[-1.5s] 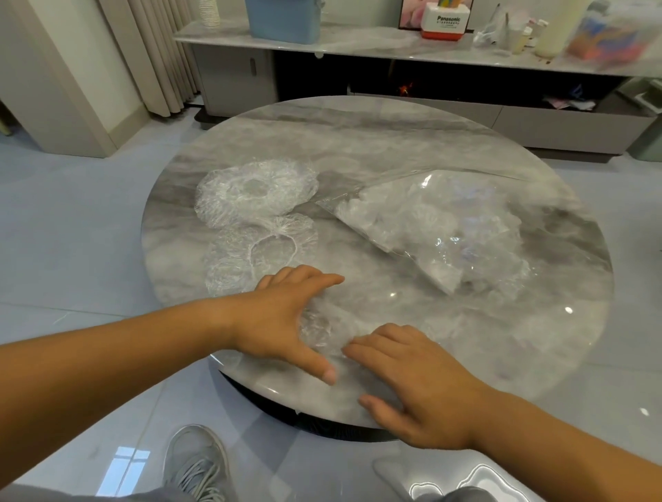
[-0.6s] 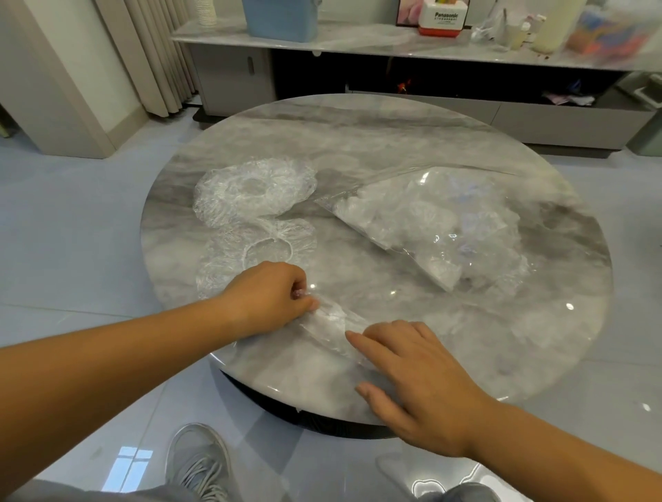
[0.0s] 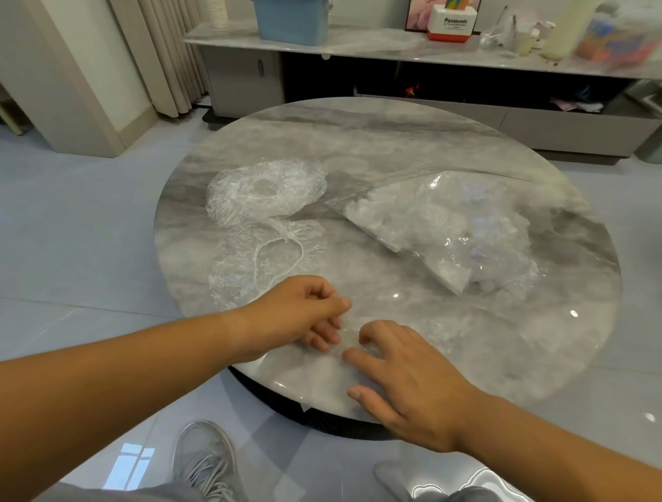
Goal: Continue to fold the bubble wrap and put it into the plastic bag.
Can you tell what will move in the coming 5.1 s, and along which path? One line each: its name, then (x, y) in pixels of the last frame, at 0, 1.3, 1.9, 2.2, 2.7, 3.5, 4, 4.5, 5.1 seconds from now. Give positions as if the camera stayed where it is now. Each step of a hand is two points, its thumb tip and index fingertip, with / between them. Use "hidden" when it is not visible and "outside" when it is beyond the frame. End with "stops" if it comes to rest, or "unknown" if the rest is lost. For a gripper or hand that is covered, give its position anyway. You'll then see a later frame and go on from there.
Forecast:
clear crinkled plastic cap: (348, 337) (375, 353) (370, 332) (369, 310) (383, 335) (370, 314) (374, 317) (382, 332) (398, 317)
left hand: (348, 300)/(339, 313) (382, 340)/(367, 323) (369, 335)/(364, 323) (364, 316)/(376, 294) (379, 342)/(389, 328) (365, 314)/(370, 295) (375, 317)/(376, 294) (393, 342)/(391, 328) (410, 322)/(405, 311)
right hand: (353, 386)/(349, 360) (405, 395)/(387, 349) (417, 285)/(391, 299) (433, 281)/(397, 291) (421, 300)/(392, 290) (407, 342)/(392, 302) (402, 313)/(378, 322) (390, 322)/(392, 326) (411, 317)/(413, 311)

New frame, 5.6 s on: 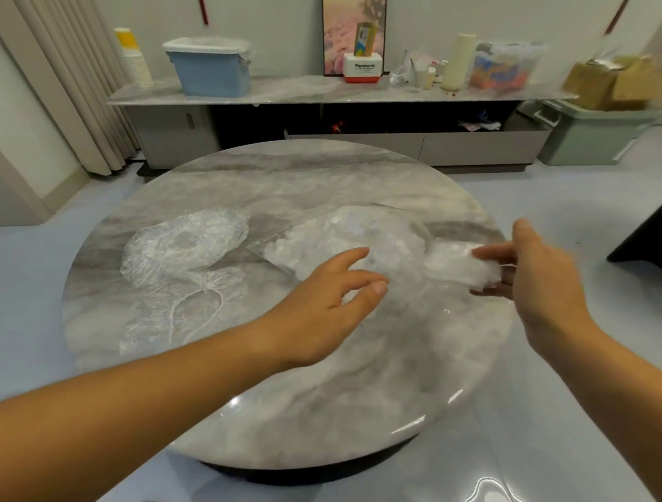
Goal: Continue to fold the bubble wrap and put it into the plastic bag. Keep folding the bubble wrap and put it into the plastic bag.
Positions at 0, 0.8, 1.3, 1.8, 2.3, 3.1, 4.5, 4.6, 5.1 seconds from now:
clear crinkled plastic cap: (186, 311) (186, 311) (186, 311) (186, 311) (186, 311) (186, 311) (187, 321) (201, 322) (254, 330)
large clear plastic bag: (357, 243) (347, 241) (346, 242) (340, 242) (337, 255) (352, 254) (307, 269) stops
left hand: (382, 284)/(394, 279) (425, 284)/(410, 239) (431, 274)/(413, 220) (398, 291)/(396, 246) (392, 296)/(399, 265) (391, 297)/(402, 267) (211, 373)/(208, 342) (227, 380)/(226, 339) (235, 394)/(244, 357)
right hand: (518, 222)/(476, 257) (482, 219)/(424, 236) (490, 233)/(433, 246) (480, 197)/(404, 222) (461, 198)/(396, 224) (459, 213)/(412, 236) (228, 397)/(235, 346) (244, 374)/(256, 322) (267, 370)/(278, 376)

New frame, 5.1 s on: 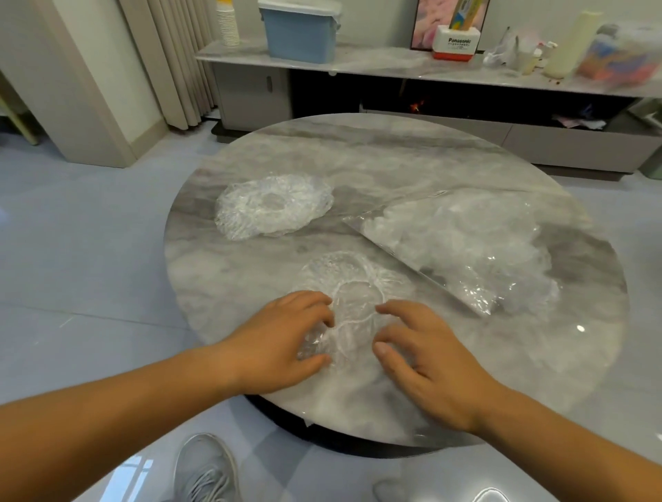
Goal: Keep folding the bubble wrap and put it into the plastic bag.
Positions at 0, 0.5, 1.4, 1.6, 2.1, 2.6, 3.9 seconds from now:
clear crinkled plastic cap: (350, 300) (352, 303) (348, 295) (344, 298) (342, 293) (336, 303) (318, 335)
left hand: (334, 359)/(336, 325) (322, 363)/(330, 343) (321, 323)/(323, 324) (322, 310)/(317, 317) (322, 304)/(305, 265) (327, 309)/(312, 272) (318, 330)/(282, 320)
right hand: (375, 343)/(371, 351) (377, 347)/(370, 363) (385, 319)/(368, 337) (374, 310)/(376, 324) (353, 343)/(345, 332) (356, 272)/(352, 301) (330, 403)/(330, 372)

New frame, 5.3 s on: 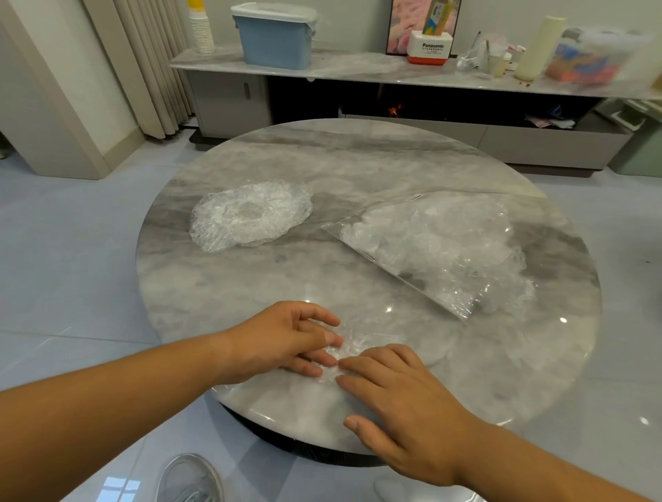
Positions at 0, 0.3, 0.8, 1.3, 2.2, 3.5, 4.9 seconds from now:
clear crinkled plastic cap: (346, 354) (343, 360) (341, 345) (357, 356) (372, 311) hidden hidden
large clear plastic bag: (443, 248) (443, 248) (443, 248) (443, 248) (443, 248) (449, 242) (406, 249)
left hand: (337, 340)/(341, 325) (345, 350)/(334, 322) (348, 334)/(341, 329) (359, 352)/(361, 340) (379, 316)/(371, 288) (524, 335)/(497, 284) (442, 333)/(428, 276)
right hand: (348, 414)/(339, 383) (354, 432)/(345, 392) (391, 334)/(375, 325) (395, 313)/(364, 317) (411, 314)/(384, 309) (569, 205)/(495, 235) (497, 179)/(449, 208)

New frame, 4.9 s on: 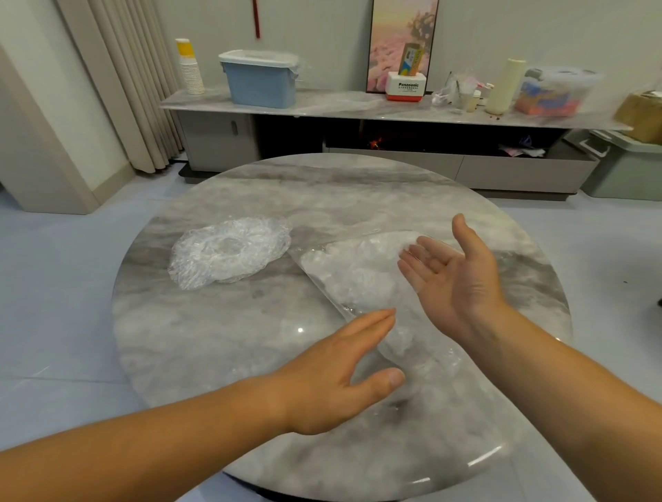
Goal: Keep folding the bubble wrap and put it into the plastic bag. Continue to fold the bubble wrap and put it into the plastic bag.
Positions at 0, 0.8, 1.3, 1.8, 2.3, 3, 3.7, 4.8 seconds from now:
clear crinkled plastic cap: hidden hidden hidden (216, 256) (268, 333) (307, 352) (301, 367) (276, 382)
large clear plastic bag: (374, 285) (409, 284) stops
left hand: (400, 373)/(393, 312) (406, 363)/(390, 304) (273, 295)/(269, 286) (220, 298)/(203, 313) (282, 420)/(285, 389) (296, 394)/(296, 363) (285, 381)/(262, 363) (296, 370)/(281, 338)
right hand: (452, 218)/(414, 244) (472, 275)/(442, 287) (336, 322)/(323, 337) (310, 361)/(302, 370) (338, 384)/(328, 365) (328, 390)/(322, 391) (320, 393)/(317, 384) (311, 437)/(307, 413)

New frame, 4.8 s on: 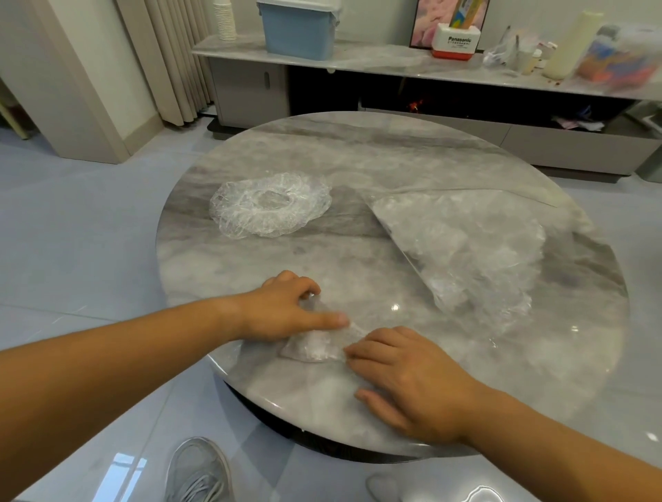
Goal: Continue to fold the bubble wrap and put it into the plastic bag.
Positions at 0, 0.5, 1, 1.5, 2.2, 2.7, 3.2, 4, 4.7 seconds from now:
clear crinkled plastic cap: (323, 336) (337, 349) (336, 340) (374, 356) (373, 355) (360, 317) (369, 354) (404, 291) (565, 279)
large clear plastic bag: (468, 250) (468, 250) (468, 250) (468, 250) (468, 250) (468, 250) (468, 250) (468, 250) (476, 240)
left hand: (349, 325)/(325, 296) (330, 342)/(300, 334) (347, 332)/(327, 322) (349, 336)/(371, 333) (391, 353)/(379, 325) (366, 315)/(372, 309) (369, 355)/(386, 349) (403, 283)/(411, 259) (540, 299)/(507, 266)
right hand: (358, 391)/(352, 369) (365, 400)/(352, 360) (357, 406)/(350, 365) (392, 409)/(380, 379) (398, 430)/(385, 391) (412, 328)/(391, 329) (408, 342)/(377, 323) (462, 329)/(429, 306) (653, 259)/(571, 280)

